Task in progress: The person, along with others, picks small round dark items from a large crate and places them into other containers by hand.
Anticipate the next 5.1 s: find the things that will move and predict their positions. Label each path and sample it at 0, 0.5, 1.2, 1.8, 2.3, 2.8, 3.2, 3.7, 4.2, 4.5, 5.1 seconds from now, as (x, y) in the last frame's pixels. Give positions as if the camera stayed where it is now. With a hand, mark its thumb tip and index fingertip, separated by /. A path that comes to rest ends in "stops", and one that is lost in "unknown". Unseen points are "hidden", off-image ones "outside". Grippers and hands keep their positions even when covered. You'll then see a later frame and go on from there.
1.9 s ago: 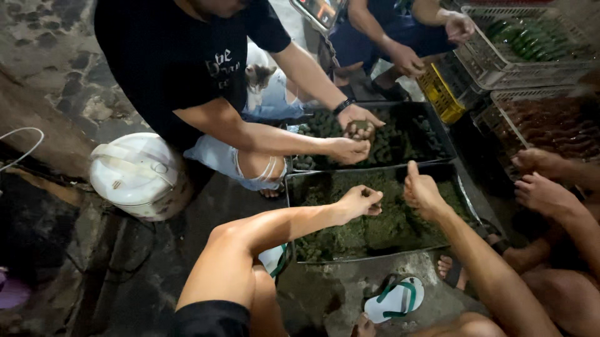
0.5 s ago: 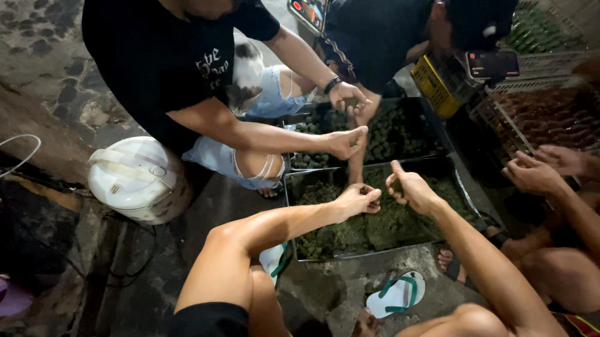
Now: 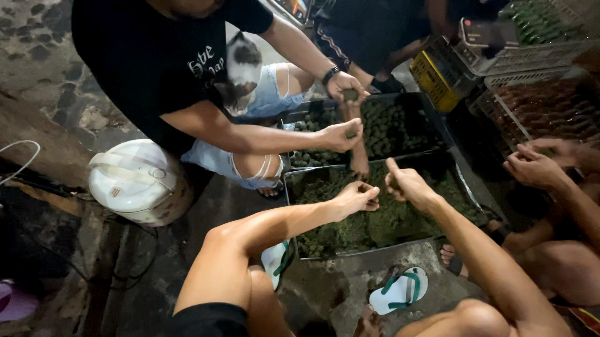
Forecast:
dark green paste clump: (364, 191) (363, 191) (363, 192) (366, 194) (364, 192) (366, 194) (358, 193) (359, 195) (357, 189) (364, 206) hidden
small dark green paste ball: (395, 183) (395, 187) hidden hidden hidden (385, 199) (378, 218) (383, 206) (387, 192) (381, 205) (370, 226)
left hand: (377, 188)/(374, 193) (376, 190)/(373, 193) (377, 192)/(375, 196) (378, 193)/(376, 196) (378, 194)/(377, 197) (377, 196)/(373, 197) (370, 197)/(365, 198) (371, 201)/(362, 195) (366, 190)/(359, 184) (371, 214)/(364, 217) (337, 222)/(336, 211)
right hand: (389, 162)/(387, 186) (388, 163)/(390, 189) (385, 167)/(392, 189) (387, 173)/(389, 189) (382, 186)/(384, 195) (378, 206)/(381, 203) (380, 230)/(377, 226) (395, 178)/(394, 182) (384, 174)/(382, 190) (407, 156)/(403, 176) (366, 231)/(366, 226)

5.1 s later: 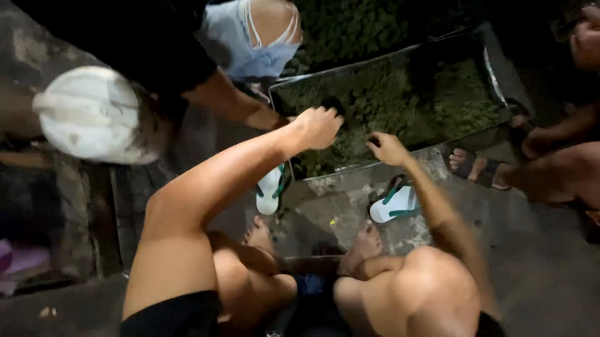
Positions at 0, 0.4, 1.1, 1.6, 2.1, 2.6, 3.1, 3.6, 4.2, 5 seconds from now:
small dark green paste ball: (374, 141) (353, 145) (359, 150) (376, 137) (400, 114) (394, 137) hidden hidden hidden (371, 148)
left hand: (331, 141)/(331, 129) (296, 174)/(295, 170) (299, 169)/(300, 163) (306, 167)/(308, 164) (308, 174)/(309, 169) (322, 173)/(322, 166) (301, 184)/(305, 174) (303, 182)/(304, 168) (316, 172)/(319, 168) (304, 171)/(303, 171)
right hand: (369, 147)/(370, 141) (348, 143)/(352, 146) (348, 144)/(351, 146) (380, 118)/(374, 124) (415, 96)/(401, 105) (407, 113)/(395, 133) (426, 105)/(406, 125) (404, 114)/(395, 135) (381, 132)/(369, 142) (378, 130)/(370, 140)

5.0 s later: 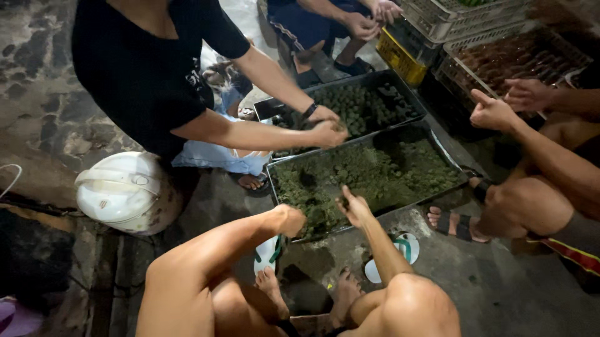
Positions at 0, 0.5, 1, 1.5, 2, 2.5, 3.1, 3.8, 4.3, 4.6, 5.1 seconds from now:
small dark green paste ball: (343, 201) (345, 197) (340, 199) (356, 195) (366, 205) (342, 215) (357, 175) hidden hidden hidden hidden
left hand: (290, 231)/(288, 232) (288, 237)/(287, 233) (289, 235)/(292, 233) (287, 236)/(290, 234) (281, 236)/(283, 233) (286, 239)/(287, 236) (284, 244)/(285, 239) (283, 247)/(281, 244) (286, 239)/(285, 237) (304, 222)/(301, 219) (341, 112)/(343, 130)
right hand: (346, 186)/(341, 194) (349, 184)/(343, 191) (343, 186)/(336, 193) (361, 182)/(355, 188) (368, 186)/(357, 195) (347, 200)/(338, 207) (365, 167)/(359, 164) (303, 231)/(312, 202) (310, 223)/(319, 207) (329, 190)/(340, 186) (356, 127)/(365, 107)

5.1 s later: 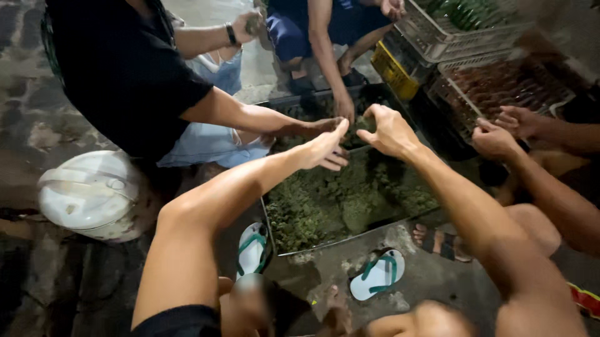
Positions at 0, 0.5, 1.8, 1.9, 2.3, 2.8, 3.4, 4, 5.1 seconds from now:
dark green paste clump: hidden (331, 157) (325, 180) (324, 181) (322, 181) (324, 186) hidden hidden hidden
left hand: (345, 123)/(342, 141) (326, 148)/(337, 156) (325, 170)/(324, 174) (321, 172)/(326, 175) (317, 171)/(323, 175) (324, 164)/(330, 172) (329, 162)/(333, 175) (313, 164)/(315, 180) (318, 165)/(319, 175)
right hand: (358, 137)/(367, 120) (327, 161)/(336, 150) (325, 180)/(322, 170) (323, 180)/(323, 169) (323, 181)/(324, 169) (335, 167)/(329, 167) (349, 154)/(346, 167) (350, 147)/(345, 158) (350, 146)/(348, 167)

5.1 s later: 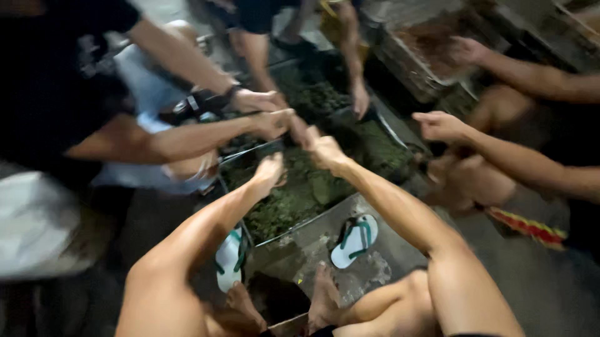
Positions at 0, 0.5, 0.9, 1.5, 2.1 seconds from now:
small dark green paste ball: hidden hidden hidden (343, 149) (300, 159)
left hand: (279, 152)/(282, 162) (280, 154)/(282, 164) (290, 157)/(292, 167) (266, 169)/(273, 180) (292, 175)/(294, 187)
right hand: (311, 130)/(312, 153) (312, 135)/(309, 157) (306, 145)/(311, 155) (344, 123)/(329, 139) (291, 143)/(291, 145)

